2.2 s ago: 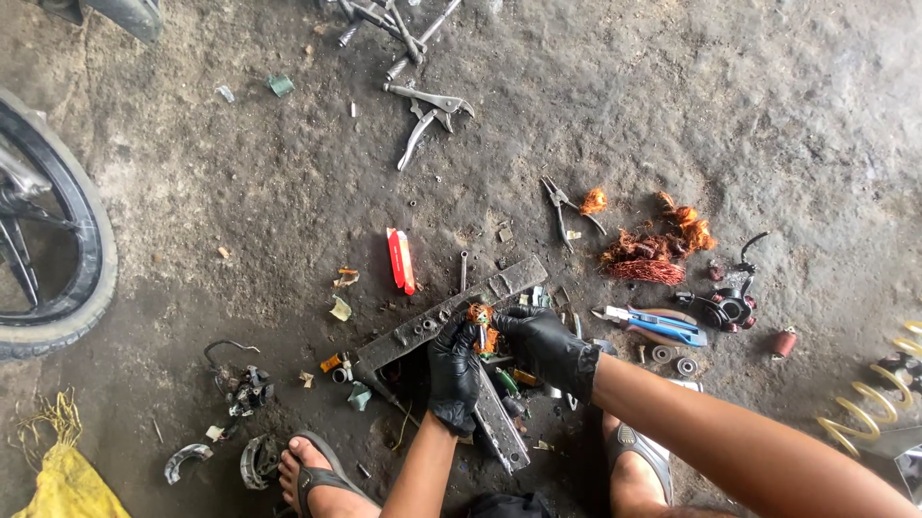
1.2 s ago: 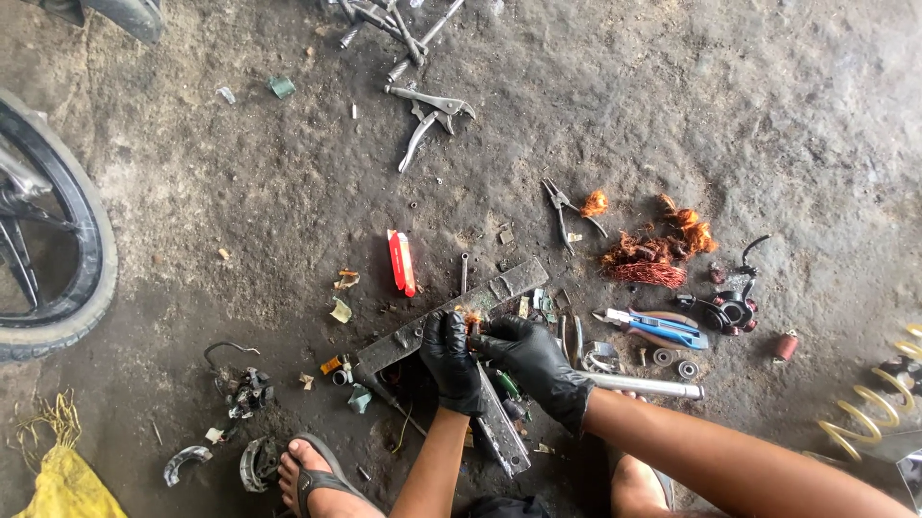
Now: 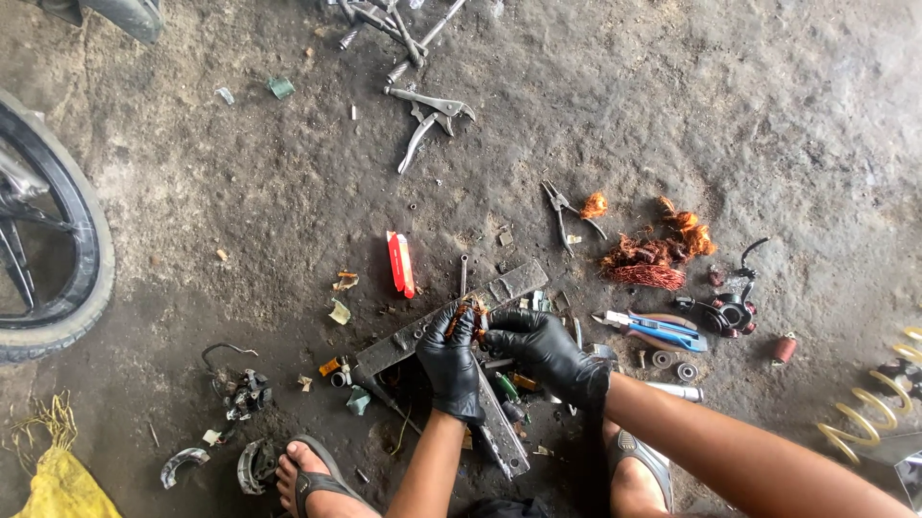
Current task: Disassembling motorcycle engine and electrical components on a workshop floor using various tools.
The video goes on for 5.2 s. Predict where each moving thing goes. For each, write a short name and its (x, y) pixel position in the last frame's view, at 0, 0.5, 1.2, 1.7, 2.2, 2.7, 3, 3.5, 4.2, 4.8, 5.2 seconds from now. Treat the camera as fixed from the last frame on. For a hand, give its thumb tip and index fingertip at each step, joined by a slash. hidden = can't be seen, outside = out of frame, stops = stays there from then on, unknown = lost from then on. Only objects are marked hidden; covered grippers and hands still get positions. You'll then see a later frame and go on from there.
copper wire bundle: (470, 314) (481, 325) (486, 333) (489, 329) (476, 328) (477, 338) (476, 338) (480, 336) (477, 328) (476, 325) (465, 332)
small armature shaft with green end: (477, 327) (485, 338) (488, 337) (490, 335) (485, 334) (486, 335) (483, 338) (489, 342) (482, 341) (483, 343) (499, 342)
left hand: (466, 315)/(468, 306) (473, 316)/(473, 306) (499, 347)/(488, 326) (491, 340)/(490, 326) (473, 334)/(466, 319) (486, 336)/(481, 322) (494, 344)/(477, 328) (498, 353)/(481, 334) (469, 332)/(472, 317) (470, 330)/(478, 317) (456, 328)/(463, 315)
right hand: (490, 339)/(489, 327) (503, 326)/(493, 322) (501, 320)/(498, 323) (501, 320)/(499, 325) (493, 318)/(484, 318) (491, 318)/(493, 324) (491, 318)/(485, 321) (494, 320)/(492, 326) (495, 319)/(489, 324) (501, 325)/(490, 317) (517, 330)/(500, 317)

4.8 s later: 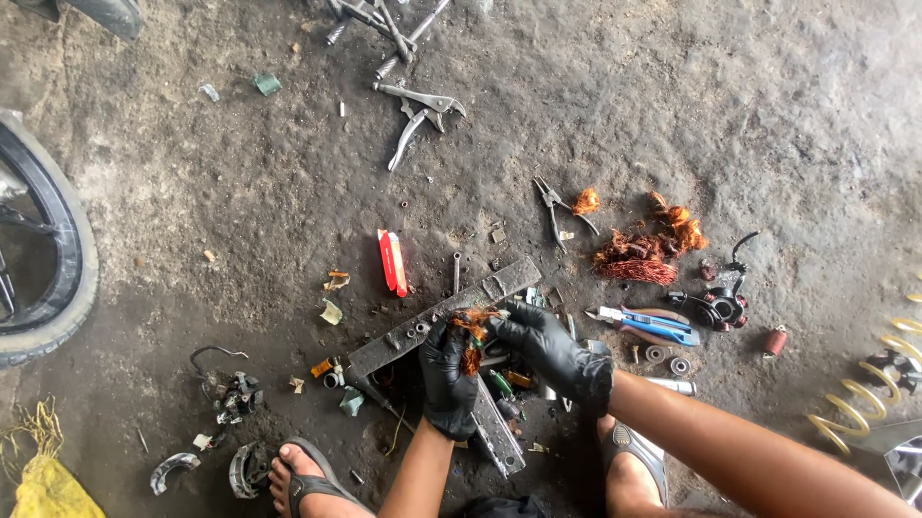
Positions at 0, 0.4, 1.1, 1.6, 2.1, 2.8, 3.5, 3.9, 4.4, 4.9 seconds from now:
copper wire bundle: (470, 324) (458, 331) (453, 338) (454, 336) (455, 333) (453, 326) hidden hidden (537, 332) (534, 317)
small armature shaft with green end: (477, 342) (493, 340) (485, 350) (496, 362) stops
left hand: (464, 330)/(472, 316) (450, 327)/(456, 314) (441, 322)/(439, 313) (439, 305)/(452, 329) (443, 297)/(459, 299) (431, 294)/(435, 269) (526, 301)/(509, 260) (471, 303)/(478, 270) (536, 341)/(541, 318) (536, 321)/(529, 309)
right hand: (495, 323)/(483, 316) (511, 329)/(494, 316) (486, 339)/(482, 318) (514, 328)/(512, 322) (533, 334)/(534, 330) (492, 323)/(489, 321) (524, 279)/(492, 292) (531, 278)/(540, 311) (533, 284)/(506, 312) (545, 279)/(514, 317)

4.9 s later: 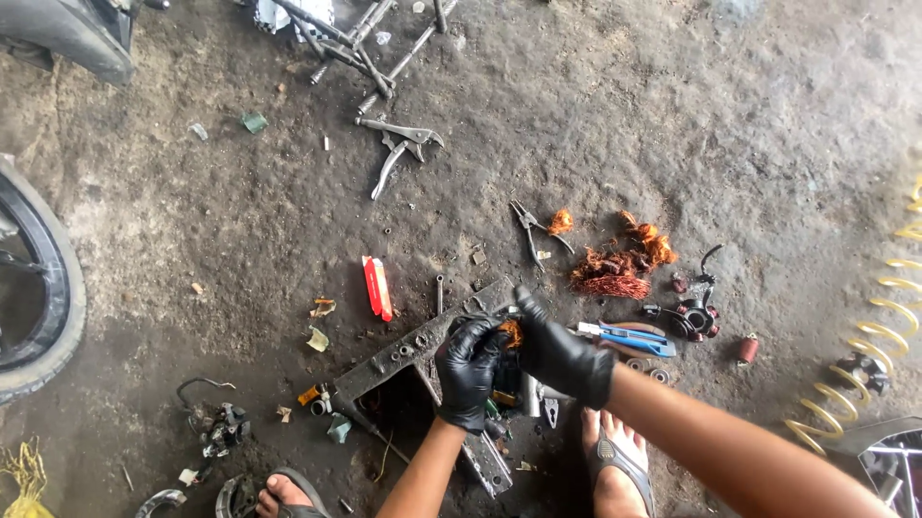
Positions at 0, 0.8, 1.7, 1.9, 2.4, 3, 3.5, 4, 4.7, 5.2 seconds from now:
copper wire bundle: (510, 334) (522, 344) hidden hidden hidden (675, 271) stops
left hand: (510, 338)/(503, 327) (515, 354)/(514, 343) (527, 353)/(517, 327) (488, 328)/(489, 302) (441, 321)/(456, 306) (417, 315)/(429, 302) (405, 316)/(398, 305) (463, 358)/(464, 371) (475, 363)/(477, 369) (495, 361)/(504, 342)
right hand: (520, 297)/(492, 335) (514, 314)/(515, 340) (515, 317)/(513, 344) (519, 312)/(520, 339) (574, 286)/(575, 311) (669, 232)/(669, 245) (626, 277)/(630, 260) (552, 365)/(547, 356) (535, 391)/(533, 354) (518, 357)/(512, 346)

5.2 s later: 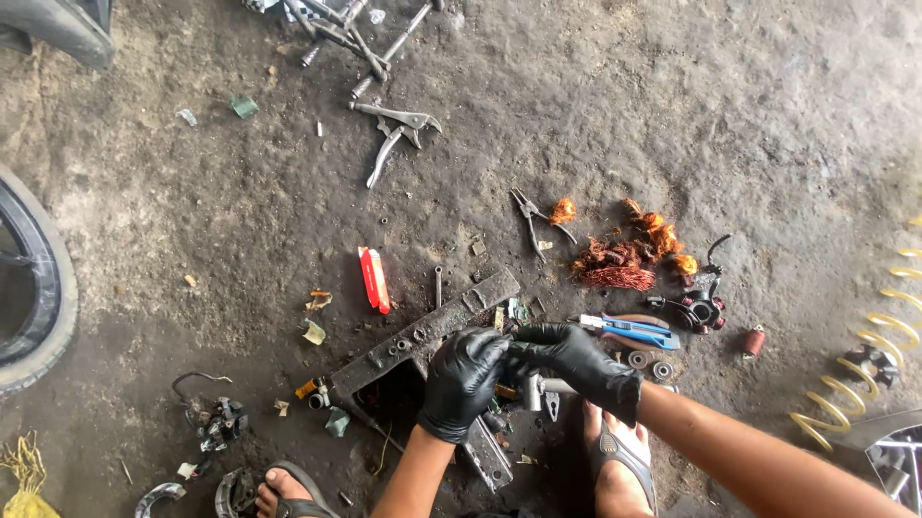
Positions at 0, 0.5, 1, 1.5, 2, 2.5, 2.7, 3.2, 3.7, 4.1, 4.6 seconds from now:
left hand: (498, 356)/(507, 337) (464, 351)/(470, 324) (474, 352)/(471, 334) (472, 357)/(463, 343) (466, 360)/(460, 341) (461, 352)/(479, 334) (460, 348)/(482, 335) (463, 344)/(494, 335) (451, 345)/(472, 338) (459, 338)/(489, 330) (461, 343)/(493, 328)
right hand: (521, 351)/(514, 339) (504, 363)/(498, 345) (500, 361)/(497, 344) (491, 378)/(492, 357) (484, 382)/(486, 355) (500, 385)/(490, 357) (501, 389)/(493, 366) (503, 390)/(494, 363) (488, 388)/(491, 337) (493, 379)/(491, 332) (495, 378)/(492, 336)

